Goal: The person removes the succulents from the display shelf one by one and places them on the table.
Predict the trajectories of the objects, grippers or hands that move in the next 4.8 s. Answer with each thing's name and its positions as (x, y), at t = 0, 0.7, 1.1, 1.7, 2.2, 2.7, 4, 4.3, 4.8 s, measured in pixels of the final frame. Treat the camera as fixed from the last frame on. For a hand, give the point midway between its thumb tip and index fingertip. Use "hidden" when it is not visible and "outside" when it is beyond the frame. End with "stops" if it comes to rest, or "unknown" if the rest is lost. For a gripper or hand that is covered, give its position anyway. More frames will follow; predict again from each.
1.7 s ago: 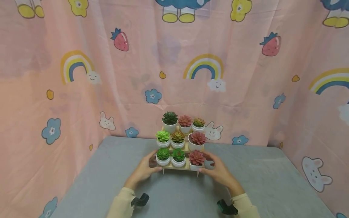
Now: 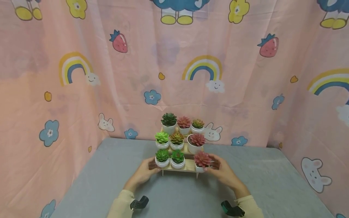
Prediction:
red succulent in square white pot: (202, 162) (215, 157) (219, 157) (220, 161) stops
right hand: (209, 159) (223, 156) (225, 156) (226, 160) (226, 162) (228, 162) (223, 152) (214, 155) (199, 163)

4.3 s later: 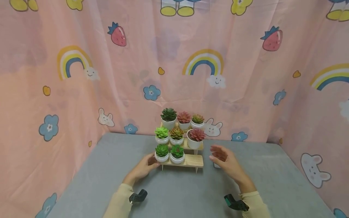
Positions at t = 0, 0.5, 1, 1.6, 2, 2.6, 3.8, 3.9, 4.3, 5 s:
green succulent with red tip in round white pot: (177, 154) (177, 154) (177, 154) (177, 154) (177, 154) (177, 155) (186, 161) (187, 161) (199, 156) (216, 151)
right hand: (214, 150) (198, 159) (195, 160) (191, 158) (185, 154) (182, 154) (190, 160) (191, 160) (203, 155) (219, 149)

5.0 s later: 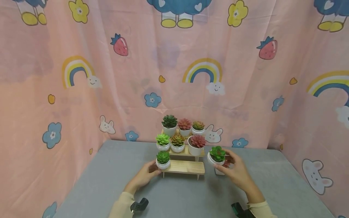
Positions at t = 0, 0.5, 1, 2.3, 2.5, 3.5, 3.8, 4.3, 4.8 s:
green succulent with red tip in round white pot: (216, 156) (229, 154) (236, 154) (240, 161) (239, 163) (239, 166) stops
right hand: (220, 155) (233, 153) (240, 153) (245, 161) (244, 162) (244, 165) (244, 164) (245, 158) (239, 153)

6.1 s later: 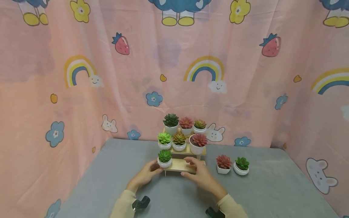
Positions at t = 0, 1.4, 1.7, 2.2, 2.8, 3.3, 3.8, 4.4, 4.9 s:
green rosette succulent in round white pot: (165, 159) (165, 159) (169, 159) (179, 162) (194, 165) (210, 161) (229, 155) (250, 153) (258, 156)
right hand: (187, 165) (170, 160) (173, 159) (184, 163) (199, 164) (215, 161) (233, 155) (254, 154) (262, 156)

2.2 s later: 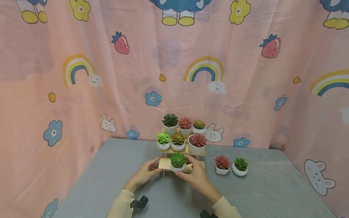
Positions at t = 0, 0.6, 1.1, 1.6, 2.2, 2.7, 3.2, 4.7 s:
green rosette succulent in round white pot: (178, 162) (193, 165) (209, 161) (228, 156) (249, 154) (257, 157) (259, 160) (257, 167)
right hand: (183, 163) (198, 164) (214, 161) (232, 156) (253, 154) (261, 157) (265, 160) (263, 167)

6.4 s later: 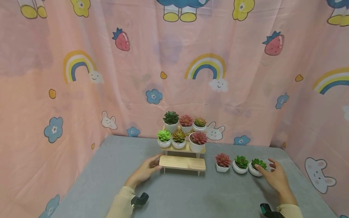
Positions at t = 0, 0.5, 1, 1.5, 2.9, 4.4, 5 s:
red succulent in large round white pot: (198, 141) (198, 141) (198, 141) (198, 141) (199, 142) (206, 152) (217, 161)
right hand: (268, 159) (261, 154) (243, 155) (233, 157) (205, 140) (209, 148) (220, 156)

